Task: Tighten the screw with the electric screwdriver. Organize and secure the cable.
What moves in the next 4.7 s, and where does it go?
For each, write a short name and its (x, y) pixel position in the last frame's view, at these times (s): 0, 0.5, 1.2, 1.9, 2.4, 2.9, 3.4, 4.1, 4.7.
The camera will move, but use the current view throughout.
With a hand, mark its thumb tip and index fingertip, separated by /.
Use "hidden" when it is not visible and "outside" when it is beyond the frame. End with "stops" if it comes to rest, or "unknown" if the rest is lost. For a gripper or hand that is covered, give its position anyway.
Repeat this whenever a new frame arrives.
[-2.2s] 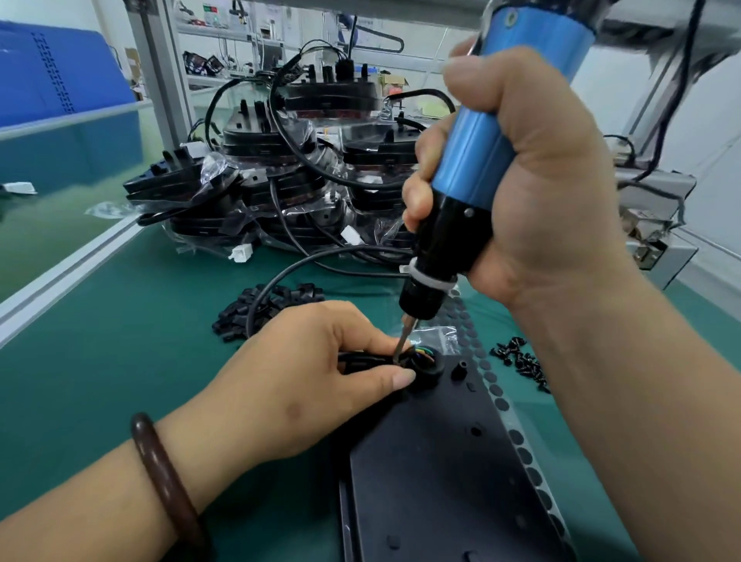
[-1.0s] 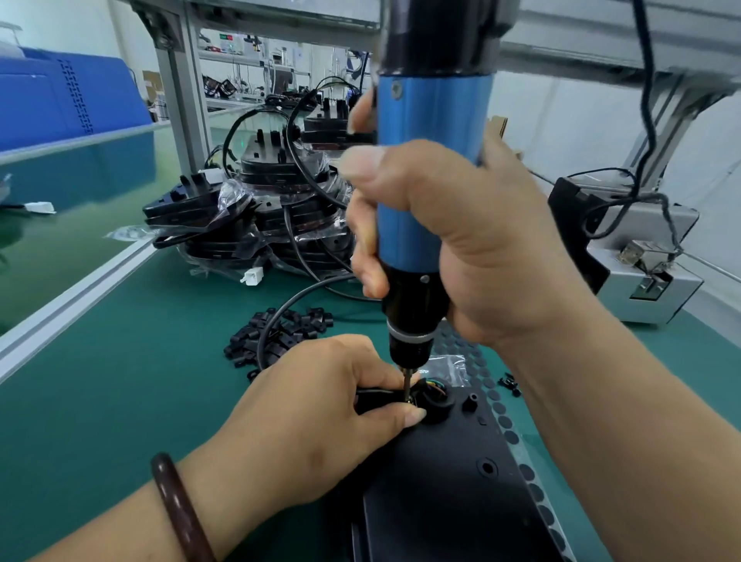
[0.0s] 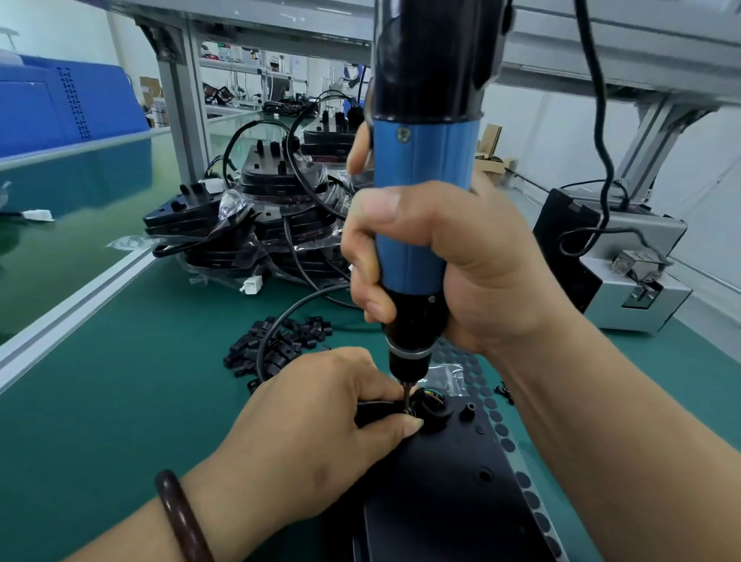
blue and black electric screwdriver: (421, 185) (483, 175) (646, 125) (717, 341) (694, 343) outside stops
black plastic base with cable: (446, 510) (439, 504) (439, 500) (420, 480) (423, 490) (413, 464) stops
clear sheet of black round stickers: (507, 446) (507, 446) (507, 446) (507, 446) (507, 446) (507, 446) (535, 437) (522, 428) (491, 412)
left hand: (425, 425)/(414, 400) (430, 435)/(426, 427) (430, 459)/(429, 346) (421, 433)/(407, 403) (440, 442)/(435, 399) (385, 327)/(388, 335) (395, 319)/(406, 308) (422, 328)/(428, 317) (417, 330)/(411, 305)
right hand: (345, 233)/(344, 176) (416, 189)/(393, 156) (627, 52)/(581, 93) (703, 278)/(664, 311) (721, 277)/(666, 334) (463, 326)/(444, 325) (453, 348)/(444, 329) (417, 333)/(429, 310) (425, 316)/(421, 314)

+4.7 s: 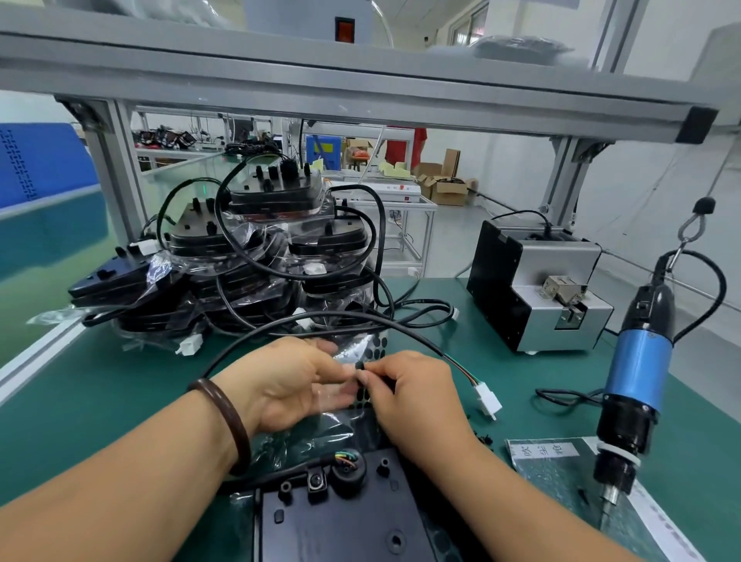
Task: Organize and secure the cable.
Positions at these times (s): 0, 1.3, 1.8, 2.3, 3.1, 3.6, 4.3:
small black round sticker: hidden (365, 367) (368, 367) (373, 357) (366, 347) (364, 351) (360, 355)
left hand: (352, 379)/(348, 352) (355, 375)/(345, 344) (363, 370)/(349, 346) (327, 350)/(350, 318) (340, 346)/(346, 323) (349, 349)/(353, 326) (352, 355)/(352, 326)
right hand: (358, 364)/(356, 361) (366, 366)/(361, 380) (372, 368)/(370, 386) (374, 361)/(367, 364) (376, 342)/(364, 352) (365, 350)/(362, 344) (358, 354)/(369, 365)

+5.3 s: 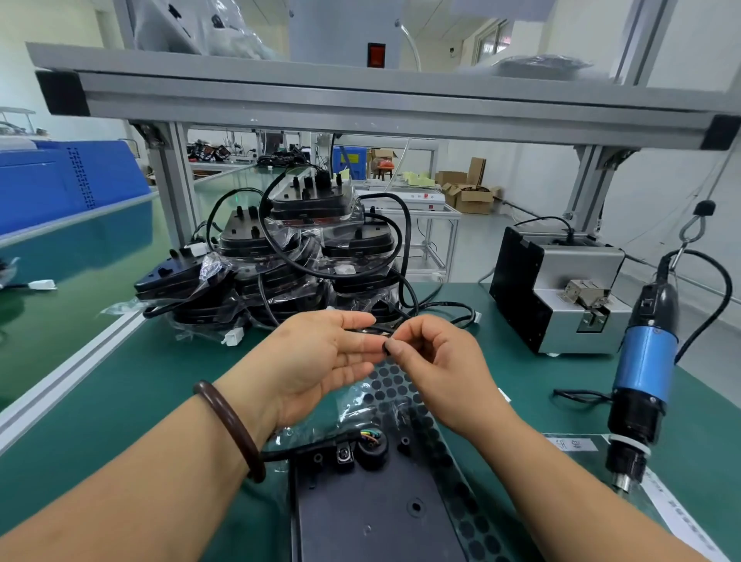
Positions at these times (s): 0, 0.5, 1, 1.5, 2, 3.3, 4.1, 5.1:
black plastic base with cable: (370, 510) (370, 510) (370, 510) (405, 533) (409, 547) outside outside outside
small black round sticker: (387, 346) (390, 334) (414, 455) (414, 498) (414, 497) hidden hidden hidden
left hand: (367, 341)/(378, 319) (337, 344)/(342, 311) (339, 416)/(357, 351) (385, 524)/(389, 462) (384, 535)/(372, 523) (375, 551)/(394, 545) outside/(406, 558) (423, 235)/(432, 254)
right hand: (385, 341)/(390, 349) (384, 338)/(391, 347) (417, 464)/(422, 470) (415, 497)/(416, 511) (413, 492)/(417, 514) (422, 418)/(425, 465) (454, 356)/(450, 351) (481, 247)/(476, 258)

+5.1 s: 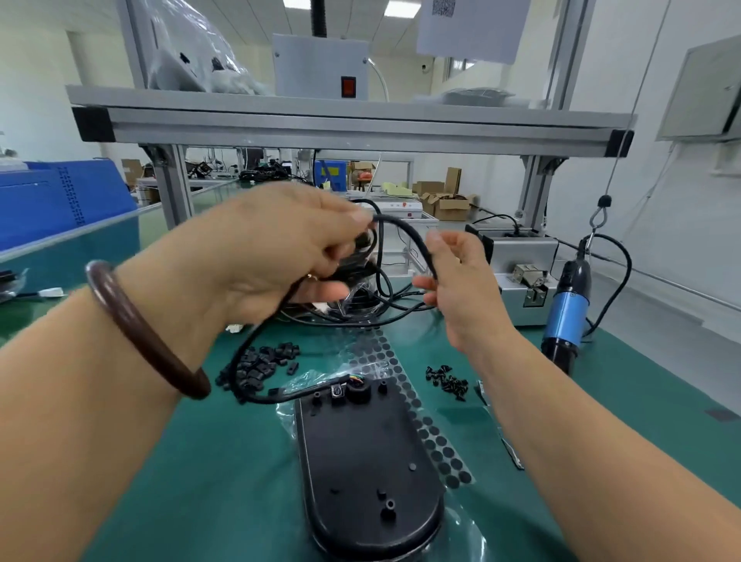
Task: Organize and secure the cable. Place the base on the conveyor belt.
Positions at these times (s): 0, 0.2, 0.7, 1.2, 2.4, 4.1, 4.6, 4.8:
black plastic base with cable: (367, 466) (367, 466) (367, 466) (374, 466) outside hidden hidden hidden
left hand: (377, 216)/(386, 230) (381, 207)/(399, 204) (216, 184)/(231, 166) (330, 444)/(325, 453) outside outside (247, 221)/(229, 208) (258, 191)/(243, 194)
right hand: (430, 233)/(429, 242) (404, 224)/(374, 254) (410, 365)/(402, 410) (427, 402)/(457, 443) (52, 387)/(86, 394) (30, 358)/(35, 363) (273, 234)/(269, 240) (328, 196)/(321, 199)

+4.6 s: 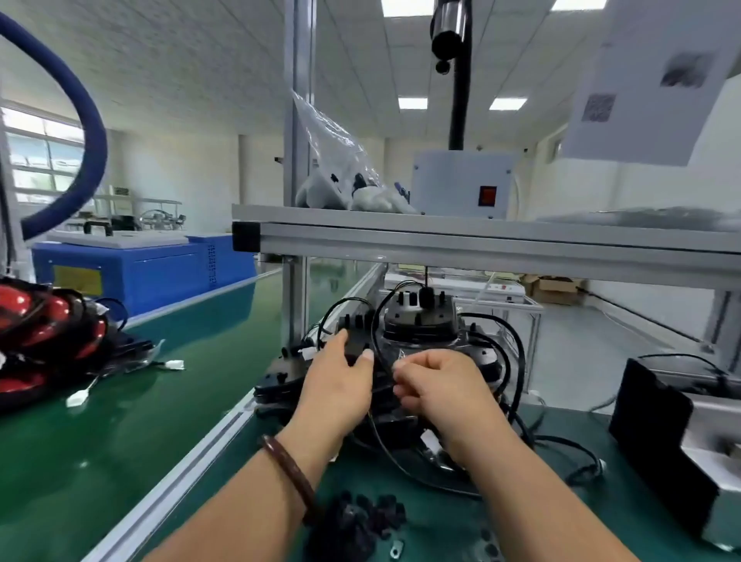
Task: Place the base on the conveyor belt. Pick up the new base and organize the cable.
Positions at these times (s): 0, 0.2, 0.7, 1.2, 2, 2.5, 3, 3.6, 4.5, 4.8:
black plastic base with cable: (419, 321) (419, 321) (427, 312) (467, 304) (546, 361) hidden hidden outside outside outside
left hand: (367, 346)/(348, 324) (380, 305)/(361, 302) (406, 309)/(393, 319) (459, 358)/(434, 323) (361, 268)/(383, 267) unknown
right hand: (394, 365)/(391, 376) (461, 323)/(454, 327) (446, 304)/(446, 325) (487, 308)/(488, 310) (603, 372)/(588, 359) unknown

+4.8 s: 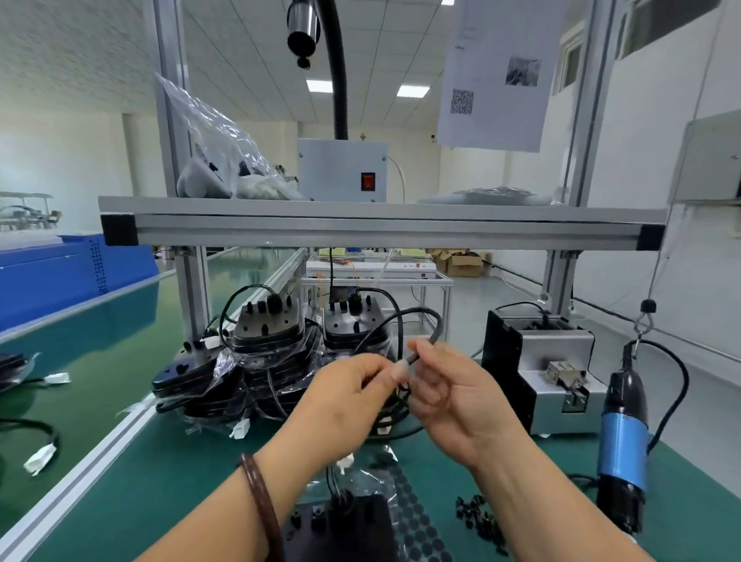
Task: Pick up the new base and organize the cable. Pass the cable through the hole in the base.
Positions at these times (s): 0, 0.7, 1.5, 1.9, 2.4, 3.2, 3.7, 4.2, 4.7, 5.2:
black plastic base with cable: (342, 533) (329, 515) (328, 510) (311, 514) (297, 538) (326, 548) (341, 554) (350, 554) (353, 544) (342, 543)
left hand: (407, 362)/(414, 372) (263, 333)/(259, 307) (291, 304)/(299, 315) (308, 321)/(316, 325) (271, 336)/(269, 311) (356, 307)/(364, 277) (356, 516)/(349, 495) (352, 495)/(350, 491) (355, 500)/(356, 486) (350, 462)/(347, 465)
right hand: (414, 343)/(409, 350) (386, 320)/(376, 322) (470, 303)/(459, 310) (514, 310)/(518, 319) (517, 338)/(511, 339) (292, 441)/(304, 428) (320, 429)/(325, 441) (324, 440)/(335, 458) (325, 439)/(344, 459) (488, 321)/(478, 325)

